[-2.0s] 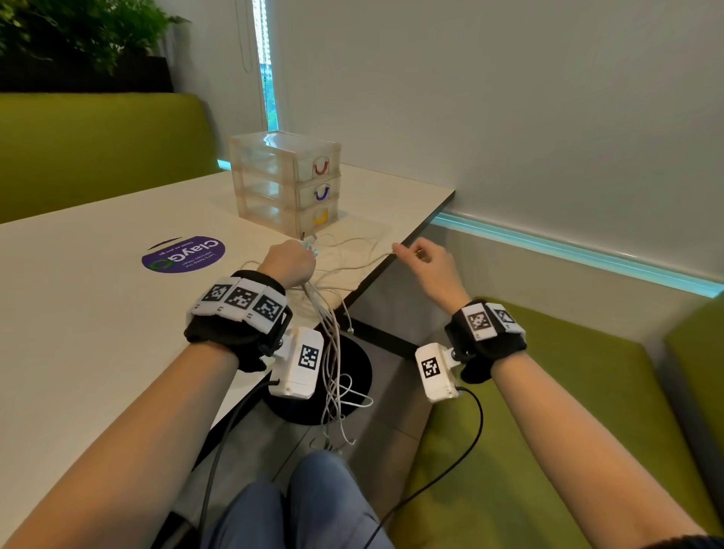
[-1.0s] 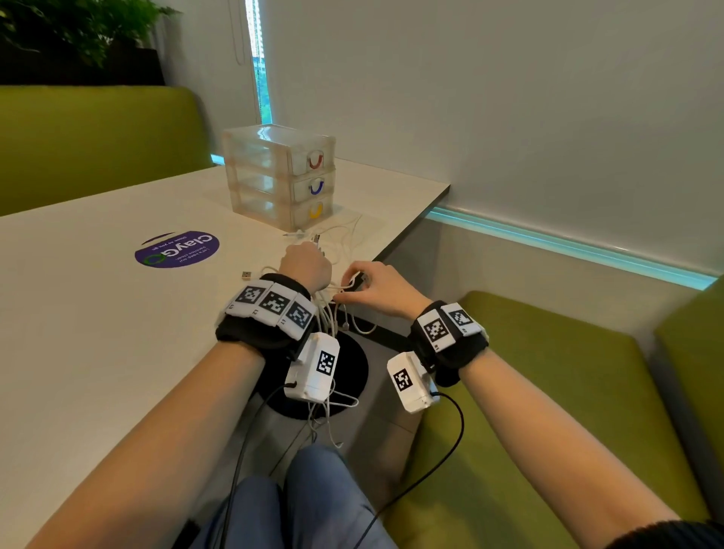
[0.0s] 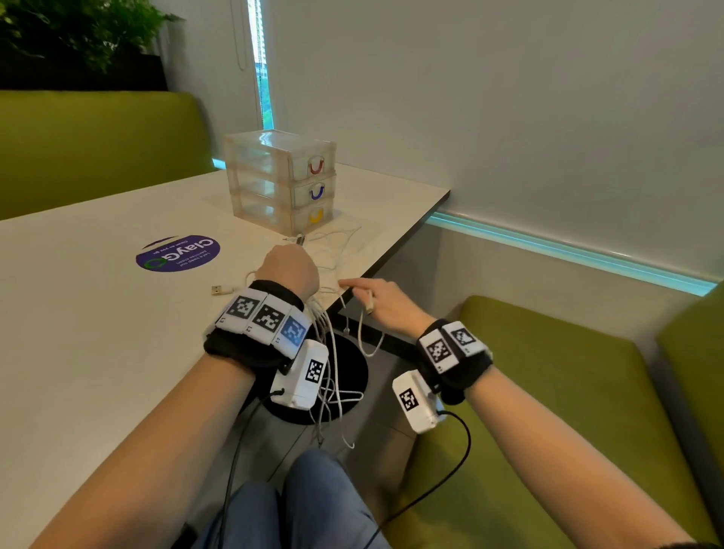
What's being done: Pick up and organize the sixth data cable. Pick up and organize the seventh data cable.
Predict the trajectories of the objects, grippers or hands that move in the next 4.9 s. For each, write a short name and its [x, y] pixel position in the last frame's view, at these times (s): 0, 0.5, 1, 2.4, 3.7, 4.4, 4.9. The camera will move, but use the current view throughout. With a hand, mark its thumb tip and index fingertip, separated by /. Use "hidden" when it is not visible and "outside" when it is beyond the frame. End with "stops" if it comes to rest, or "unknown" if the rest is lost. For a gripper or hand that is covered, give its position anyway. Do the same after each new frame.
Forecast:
bundle of white data cables: [324, 326] [356, 310] [389, 324] [392, 325] [324, 312] [317, 325] [312, 320]
white data cable: [364, 343] [401, 319] [434, 331] hidden hidden hidden hidden
white data cable: [337, 234] [337, 234] [337, 234] [337, 234] hidden [368, 306] [377, 288]
left hand: [295, 267]/[289, 261] [372, 216]/[371, 234] [401, 238]/[409, 249] [411, 228]/[405, 242] [367, 235]/[347, 239] [366, 294]/[335, 297] [337, 258]/[319, 273]
right hand: [357, 287]/[342, 286] [394, 271]/[373, 257] [405, 294]/[387, 270] [399, 266]/[411, 221] [322, 329]/[338, 340] [363, 302]/[361, 309] [402, 271]/[407, 297]

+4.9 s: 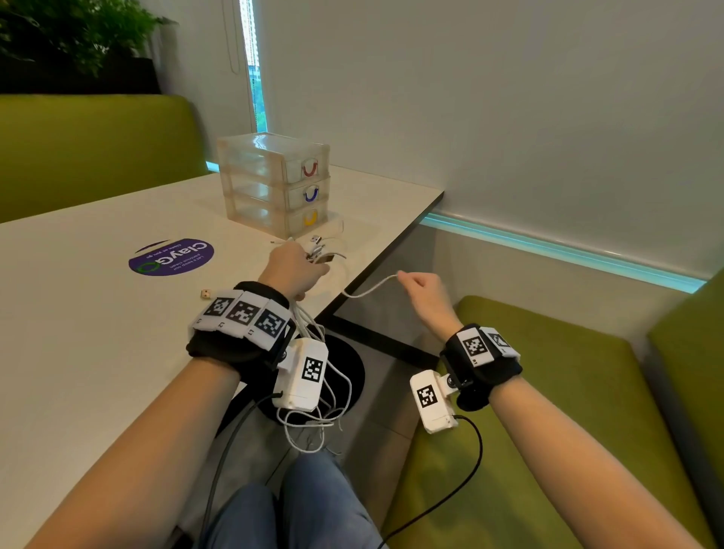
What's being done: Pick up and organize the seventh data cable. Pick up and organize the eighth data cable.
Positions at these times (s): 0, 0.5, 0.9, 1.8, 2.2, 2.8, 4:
bundle of white data cables: [307, 321] [311, 323] [311, 322] [304, 316] [313, 318] [309, 318] [299, 308]
white data cable: [371, 289] [406, 292] [445, 255] [351, 290] [379, 301] [389, 321] [352, 308]
left hand: [331, 259]/[313, 275] [320, 249]/[289, 245] [313, 259]/[293, 248] [328, 252]/[320, 266] [332, 237]/[323, 208] [314, 230]/[312, 249] [264, 220]/[272, 224]
right hand: [396, 272]/[401, 298] [409, 274]/[416, 291] [439, 247]/[442, 265] [325, 281]/[332, 298] [367, 264]/[373, 297] [346, 274]/[352, 246] [347, 312]/[359, 327]

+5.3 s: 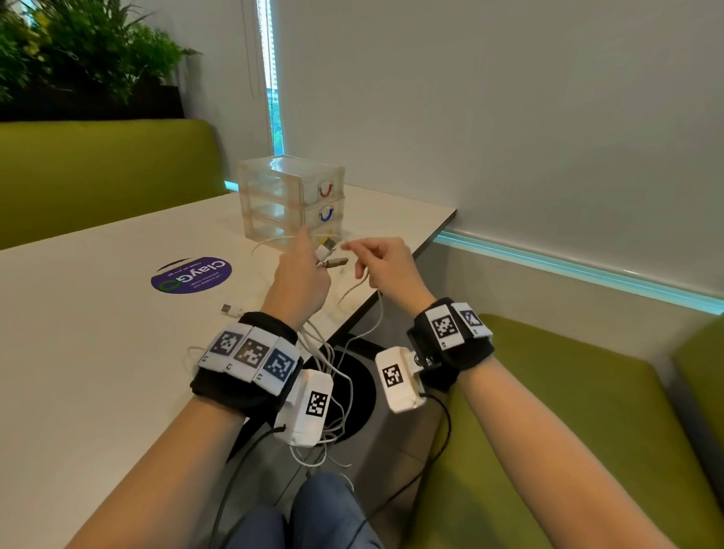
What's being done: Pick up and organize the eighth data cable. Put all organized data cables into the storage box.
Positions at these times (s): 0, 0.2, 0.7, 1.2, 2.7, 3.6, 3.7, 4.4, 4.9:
bundle of white data cables: [321, 343] [333, 342] [365, 349] [361, 336] [369, 363] [368, 351] [364, 352] [409, 344] [430, 303]
white data cable: [231, 314] [231, 314] [231, 314] [231, 314] [261, 342] [421, 312] [444, 334] [276, 357] [276, 327]
left hand: [318, 262]/[317, 225] [344, 259]/[350, 237] [375, 245]/[378, 272] [349, 226]/[361, 252] [378, 280]/[378, 294] [357, 247]/[370, 259] [361, 248]/[374, 260] [405, 220]/[419, 234] [401, 181]/[410, 199]
right hand: [352, 242]/[340, 246] [344, 257]/[334, 270] [381, 262]/[389, 249] [392, 327]/[383, 350] [448, 253]/[445, 249] [504, 237]/[491, 241] [561, 212]/[548, 214] [399, 292]/[398, 281] [436, 345]/[447, 368]

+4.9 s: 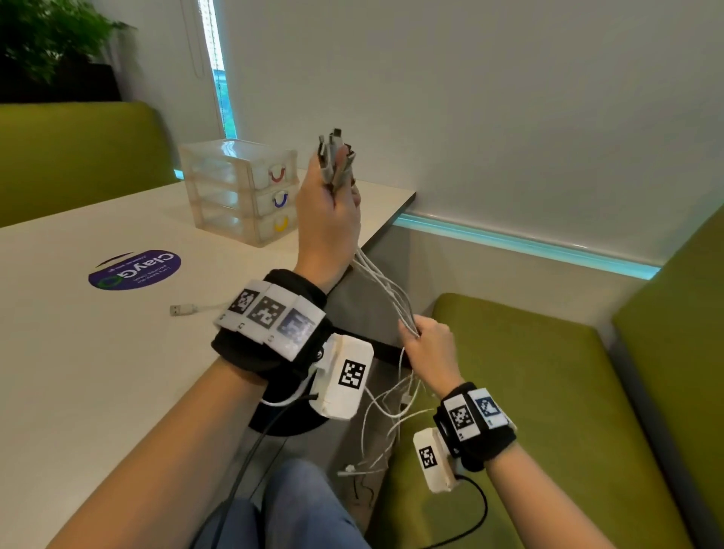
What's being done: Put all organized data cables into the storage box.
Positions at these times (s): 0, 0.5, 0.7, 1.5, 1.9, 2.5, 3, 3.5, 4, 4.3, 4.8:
bundle of white data cables: [382, 283] [373, 302] [375, 306] [343, 305] [335, 298] [382, 351] [384, 333] [395, 304] [403, 280] [380, 291] [376, 271]
left hand: [343, 160]/[351, 177] [377, 194]/[384, 214] [368, 200]/[371, 214] [361, 183]/[357, 203] [342, 153]/[334, 185] [396, 319]/[385, 294] [397, 360]/[400, 309] [368, 272]/[371, 278] [397, 281]/[401, 259] [415, 294]/[402, 313] [376, 204]/[376, 232]
right hand: [395, 325]/[405, 346] [353, 305]/[353, 332] [361, 305]/[378, 335] [336, 370]/[331, 339] [347, 359]/[365, 387] [395, 333]/[391, 342] [389, 329]/[384, 325] [389, 324]/[392, 341] [405, 308]/[399, 326] [388, 313]/[380, 312] [375, 352]/[365, 354]

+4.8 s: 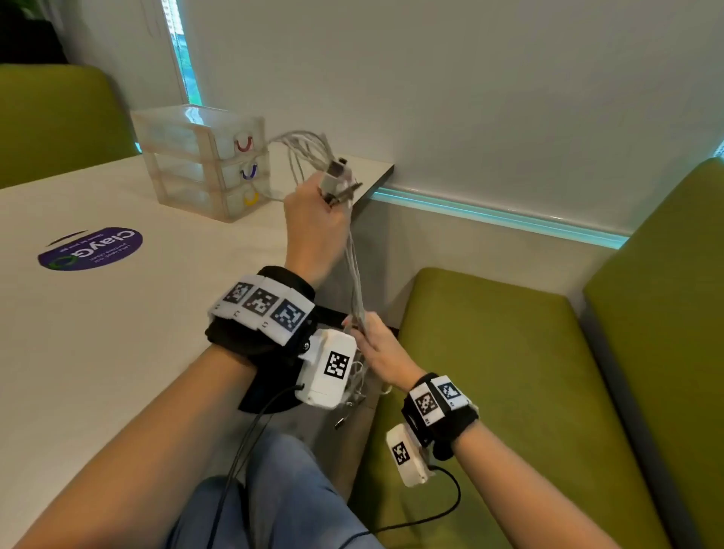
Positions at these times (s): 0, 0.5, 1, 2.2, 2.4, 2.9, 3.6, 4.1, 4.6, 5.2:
bundle of white data cables: [350, 243] [357, 245] [338, 241] [347, 225] [347, 211] [340, 240] [332, 269] [345, 297] [350, 239] [330, 289]
left hand: [346, 171]/[347, 200] [373, 201]/[373, 225] [346, 202]/[349, 220] [348, 179]/[355, 184] [345, 145]/[345, 165] [345, 188]/[348, 200] [339, 222]/[337, 242] [358, 274]/[341, 270] [379, 170]/[366, 214] [372, 200]/[338, 226]
right hand: [352, 326]/[342, 328] [329, 317]/[343, 269] [374, 332]/[357, 274] [340, 309]/[343, 337] [340, 330]/[348, 359] [324, 332]/[331, 288] [326, 337]/[332, 302] [336, 337]/[336, 350] [313, 293]/[311, 286] [337, 289]/[357, 322]

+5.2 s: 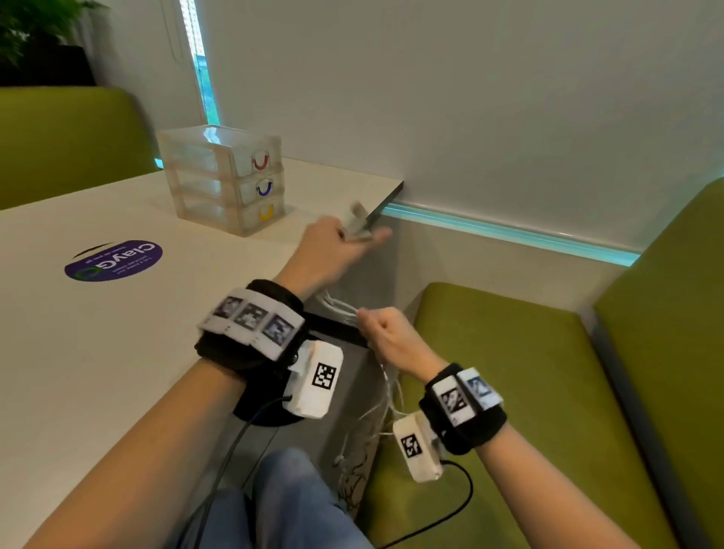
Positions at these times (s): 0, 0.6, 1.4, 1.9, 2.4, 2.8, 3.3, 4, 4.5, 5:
bundle of white data cables: [344, 303] [379, 301] [381, 296] [385, 290] [391, 276] [387, 279] [375, 274] [371, 281] [347, 283] [360, 313]
left hand: [385, 218]/[353, 243] [371, 296]/[373, 290] [388, 300]/[382, 308] [382, 294]/[376, 296] [384, 282]/[385, 292] [402, 265]/[403, 271] [407, 261]/[383, 245] [402, 268]/[405, 269] [364, 218]/[353, 247] [399, 273]/[367, 285]
right hand: [350, 303]/[369, 336] [357, 260]/[389, 295] [366, 260]/[382, 298] [365, 258]/[382, 299] [404, 264]/[400, 270] [410, 254]/[380, 270] [365, 314]/[414, 246] [346, 310]/[348, 307] [348, 333]/[358, 336] [365, 328]/[374, 337]

